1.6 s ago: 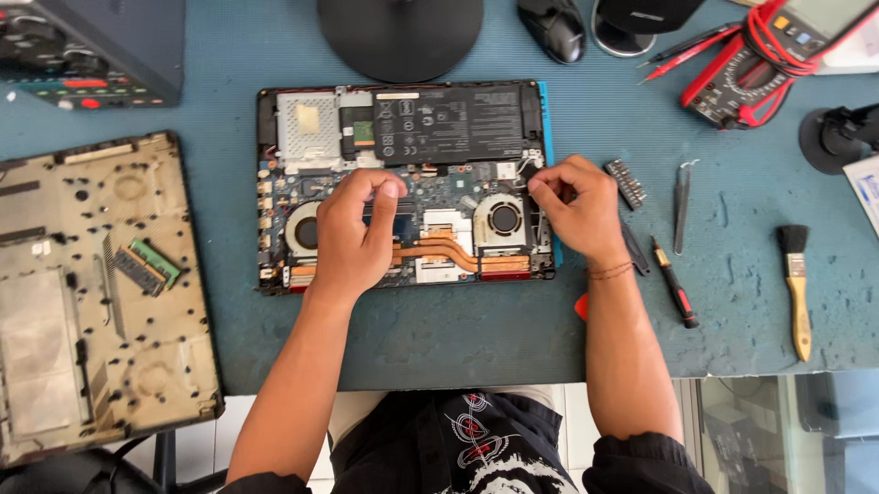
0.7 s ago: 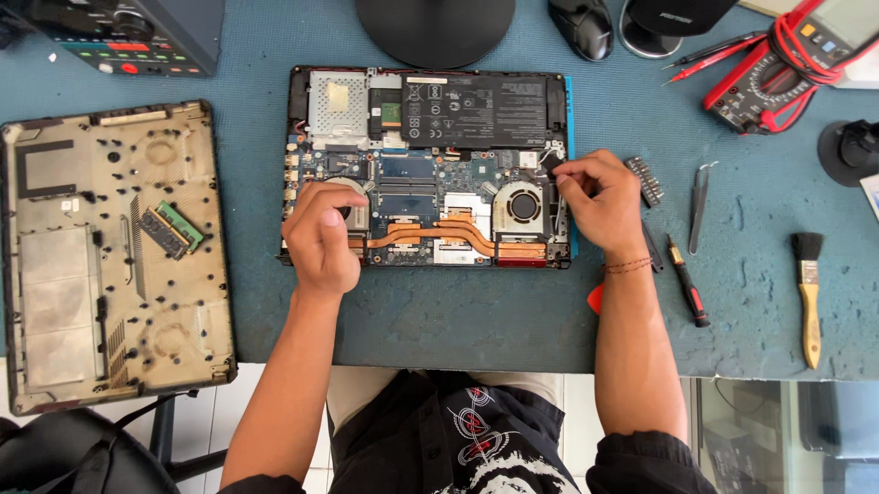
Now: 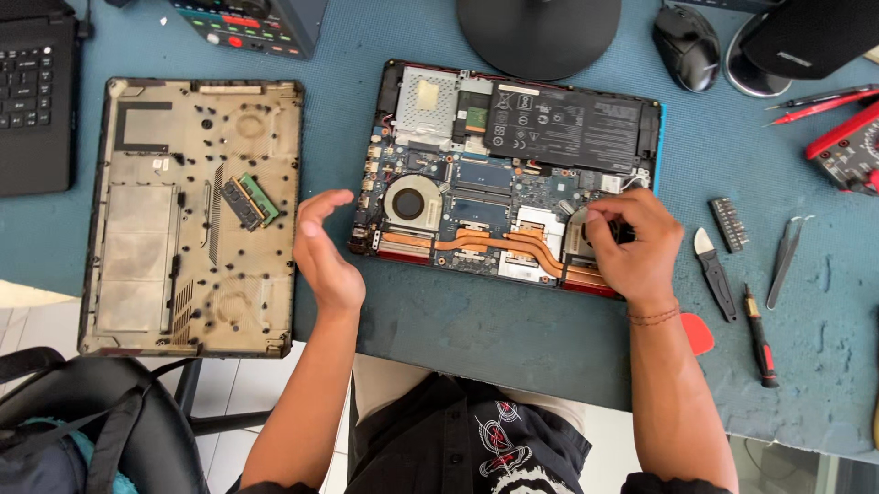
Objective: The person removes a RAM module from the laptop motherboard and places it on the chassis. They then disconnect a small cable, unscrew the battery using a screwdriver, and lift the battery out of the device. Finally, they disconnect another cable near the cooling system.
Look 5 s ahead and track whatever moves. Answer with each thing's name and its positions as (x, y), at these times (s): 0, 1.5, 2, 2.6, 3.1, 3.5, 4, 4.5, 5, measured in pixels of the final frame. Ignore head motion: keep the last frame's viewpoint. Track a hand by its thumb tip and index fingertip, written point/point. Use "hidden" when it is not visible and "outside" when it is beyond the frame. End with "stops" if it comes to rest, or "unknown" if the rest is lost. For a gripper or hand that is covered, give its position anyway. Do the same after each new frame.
small power jack cable with white connector: (380, 196) hidden hidden hidden (384, 174) (382, 169) (381, 144) stops
left hand: (310, 224)/(351, 200) (385, 185)/(387, 177) (389, 179)/(388, 176) (390, 180)/(388, 179) (384, 178)/(385, 174) (376, 169)/(384, 166) (378, 149)/(377, 142) stops
right hand: (595, 210)/(591, 208) (403, 177)/(402, 175) (404, 177)/(402, 178) (404, 177)/(402, 179) (406, 170)/(405, 171) (403, 173)/(401, 169) (406, 147)/(403, 144) (397, 147)/(396, 145) (397, 149)/(394, 147)

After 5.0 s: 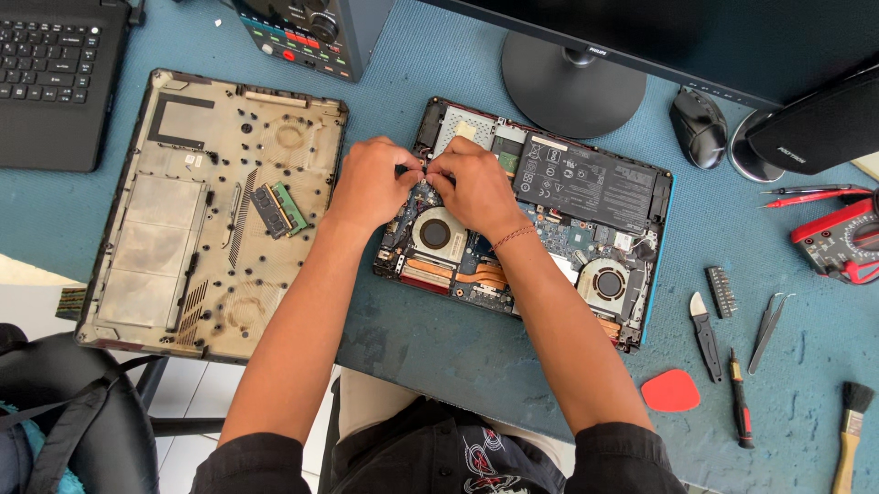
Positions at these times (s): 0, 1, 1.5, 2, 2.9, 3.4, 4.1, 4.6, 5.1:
small power jack cable with white connector: (423, 173) (421, 172) hidden hidden (421, 203) stops
left hand: (415, 174)/(419, 169) (416, 173)/(419, 173) (416, 173)/(417, 178) (419, 170)/(418, 175) (404, 193)/(415, 183) (402, 211)/(413, 202) (400, 212)/(413, 194) (407, 216)/(413, 202) (408, 216)/(415, 200)
right hand: (433, 178)/(430, 175) (434, 179)/(435, 180) (436, 179)/(439, 180) (435, 178)/(438, 178) (439, 201)/(436, 197) (426, 206)/(424, 205) stops

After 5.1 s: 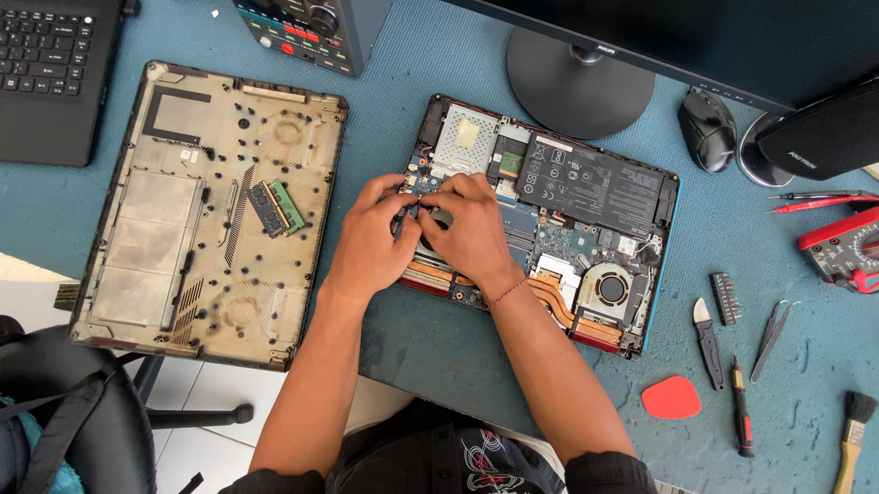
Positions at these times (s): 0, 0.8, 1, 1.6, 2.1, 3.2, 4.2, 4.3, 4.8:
left hand: (408, 217)/(415, 201) (412, 214)/(417, 200) (413, 216)/(417, 201) (413, 205)/(412, 201) (413, 200)/(412, 203) (411, 208)/(414, 204) (409, 207)/(412, 204) (409, 207)/(411, 204) (408, 199)/(409, 197)

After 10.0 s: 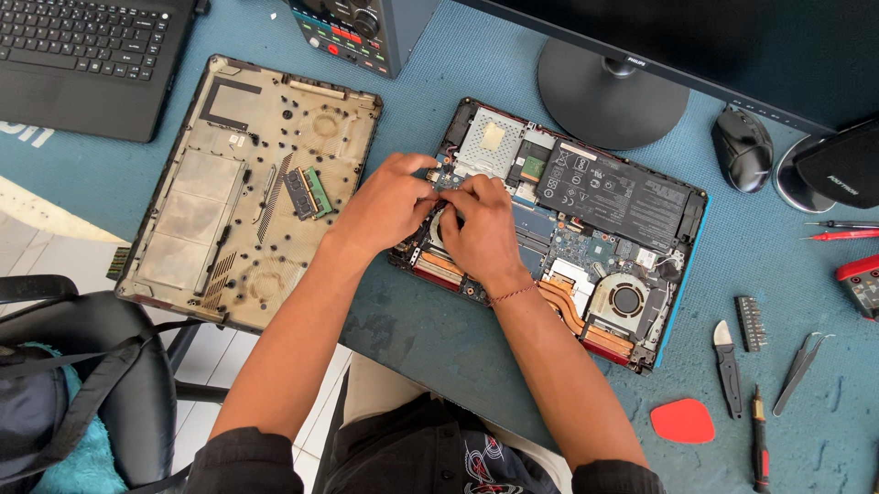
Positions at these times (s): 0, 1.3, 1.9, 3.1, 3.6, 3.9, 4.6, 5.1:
small power jack cable with white connector: (435, 198) (433, 214) (424, 212) (407, 231) (416, 223) (418, 221) (409, 189) (408, 194)
left hand: (431, 200)/(433, 201) (424, 219)/(416, 226) (418, 223)/(417, 221) (391, 245)/(398, 231) (417, 242)/(422, 212) (415, 240)/(425, 214) (406, 218)/(406, 184) (407, 229)/(409, 193)
right hand: (452, 207)/(442, 200) (451, 208)/(445, 206) (442, 213)/(438, 199) (420, 221)/(422, 201) (427, 219)/(422, 190) (445, 204)/(441, 188) (445, 203)/(443, 196) (436, 207)/(436, 203)

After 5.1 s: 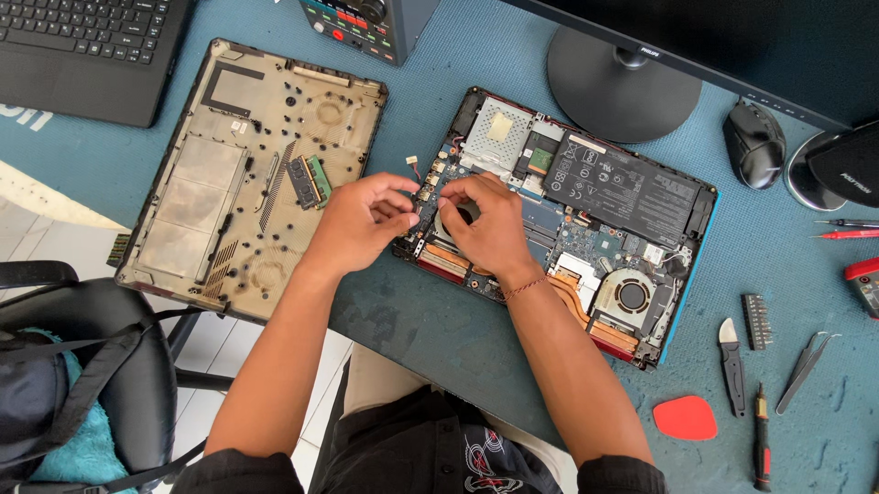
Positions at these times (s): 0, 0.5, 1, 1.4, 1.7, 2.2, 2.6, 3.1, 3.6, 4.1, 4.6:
small power jack cable with white connector: (415, 185) (420, 207) (329, 128) (358, 129) (357, 139) stops
left hand: (413, 221)/(416, 185) (410, 218)/(415, 188) (333, 160)/(336, 141) (354, 156)/(358, 137) (375, 159)/(375, 149) (460, 258)/(482, 209) (451, 251)/(481, 207) (453, 215)/(449, 183) (444, 206)/(438, 191) (444, 200)/(441, 196) (426, 198)/(424, 172)
right hand: (443, 199)/(443, 195) (430, 210)/(431, 203) (433, 210)/(430, 203) (437, 210)/(435, 203) (478, 184)/(475, 174) (563, 264)/(563, 247) (504, 274)/(505, 255) (504, 274)/(506, 254) (511, 250)/(513, 238) (507, 252)/(511, 241) (609, 236)/(611, 228)

